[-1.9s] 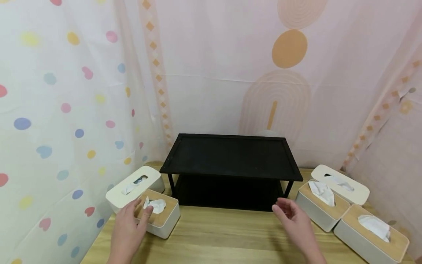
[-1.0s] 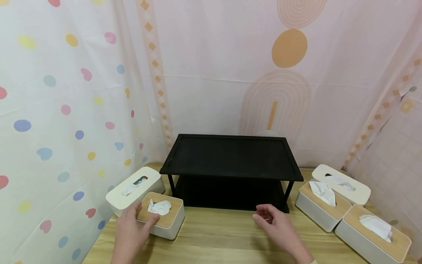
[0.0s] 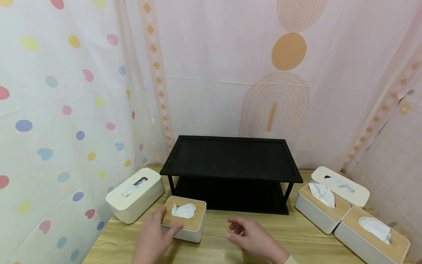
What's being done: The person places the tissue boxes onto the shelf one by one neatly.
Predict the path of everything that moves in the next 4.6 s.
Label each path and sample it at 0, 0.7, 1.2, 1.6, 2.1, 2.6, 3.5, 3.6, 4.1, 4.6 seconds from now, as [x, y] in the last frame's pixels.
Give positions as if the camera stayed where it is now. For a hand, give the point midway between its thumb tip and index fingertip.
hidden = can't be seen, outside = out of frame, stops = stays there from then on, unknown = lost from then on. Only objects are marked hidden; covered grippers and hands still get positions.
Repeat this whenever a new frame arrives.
white tissue box with wooden lid: [184, 217] [205, 219] [208, 219] [208, 218] [208, 218] [208, 218] [211, 218] [211, 218] [212, 218] [209, 211]
left hand: [165, 213] [184, 218] [184, 215] [183, 215] [180, 216] [180, 214] [183, 215] [184, 215] [184, 215] [183, 207]
right hand: [217, 226] [215, 227] [218, 225] [218, 223] [218, 220] [221, 215] [223, 214] [223, 214] [223, 214] [221, 207]

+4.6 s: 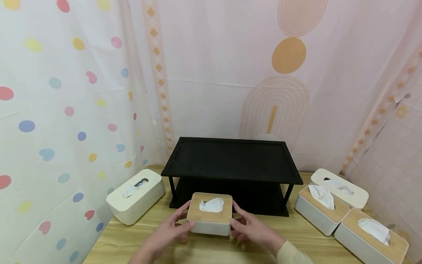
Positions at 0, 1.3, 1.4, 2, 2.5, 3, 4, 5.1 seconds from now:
white tissue box with wooden lid: [210, 212] [203, 205] [203, 206] [202, 198] [201, 194] [199, 193] [197, 191] [194, 190]
left hand: [184, 208] [175, 208] [175, 207] [176, 200] [178, 196] [175, 197] [173, 194] [173, 190]
right hand: [222, 208] [212, 208] [212, 208] [210, 198] [208, 192] [207, 191] [204, 191] [200, 192]

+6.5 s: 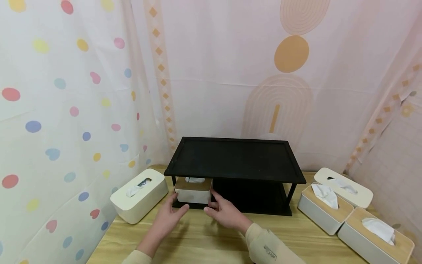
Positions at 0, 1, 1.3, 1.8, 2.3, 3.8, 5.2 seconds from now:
white tissue box with wooden lid: [326, 207] [326, 207] [326, 207] [323, 207] [321, 216] [240, 219] [240, 216]
left hand: [174, 197] [205, 227] [212, 233] [213, 235] [214, 235] [212, 220] [210, 215]
right hand: [199, 197] [305, 199] [318, 201] [319, 208] [322, 211] [246, 214] [250, 212]

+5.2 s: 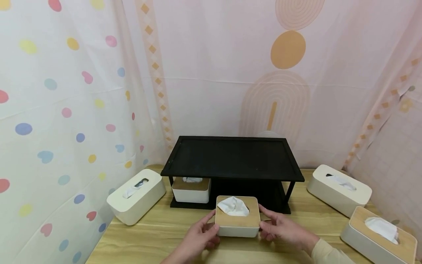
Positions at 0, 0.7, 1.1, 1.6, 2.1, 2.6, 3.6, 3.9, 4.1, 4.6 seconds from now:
white tissue box with wooden lid: [237, 216] [236, 212] [237, 207] [235, 202] [234, 199] [234, 194] [232, 191] stops
left hand: [208, 215] [207, 213] [208, 210] [208, 207] [208, 202] [207, 195] [209, 188] stops
right hand: [249, 211] [246, 211] [245, 207] [242, 204] [244, 200] [242, 196] [239, 192] stops

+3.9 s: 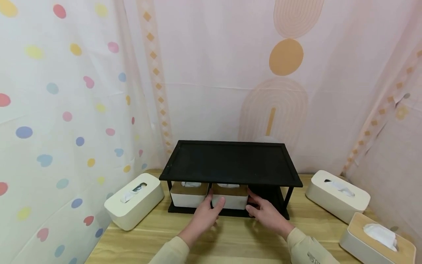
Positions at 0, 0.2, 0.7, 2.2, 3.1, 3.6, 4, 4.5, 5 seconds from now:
left hand: [208, 192] [208, 193] [208, 195] [216, 211] [238, 227] [248, 237] [250, 242] [254, 247] [253, 250]
right hand: [237, 197] [237, 197] [236, 198] [249, 206] [293, 200] [330, 196] [349, 203] [359, 232] [360, 235]

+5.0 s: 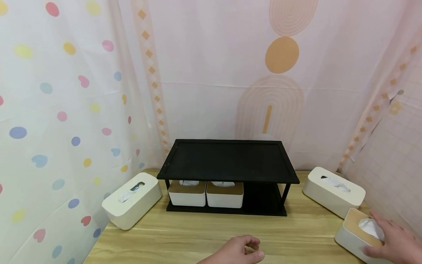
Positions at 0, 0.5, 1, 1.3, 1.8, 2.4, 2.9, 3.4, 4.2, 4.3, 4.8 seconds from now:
white tissue box with wooden lid: [370, 238] [345, 236] [297, 233] [277, 231] [263, 231] [263, 230] [264, 230] [264, 229] [266, 214] stops
left hand: [251, 247] [253, 248] [251, 239] [244, 230] [236, 227] [233, 227] [234, 227] [234, 226] [238, 218] [239, 220] [240, 224]
right hand: [355, 230] [329, 227] [281, 226] [263, 225] [249, 225] [272, 222] [277, 228] [277, 226] [274, 220] [275, 220] [276, 224]

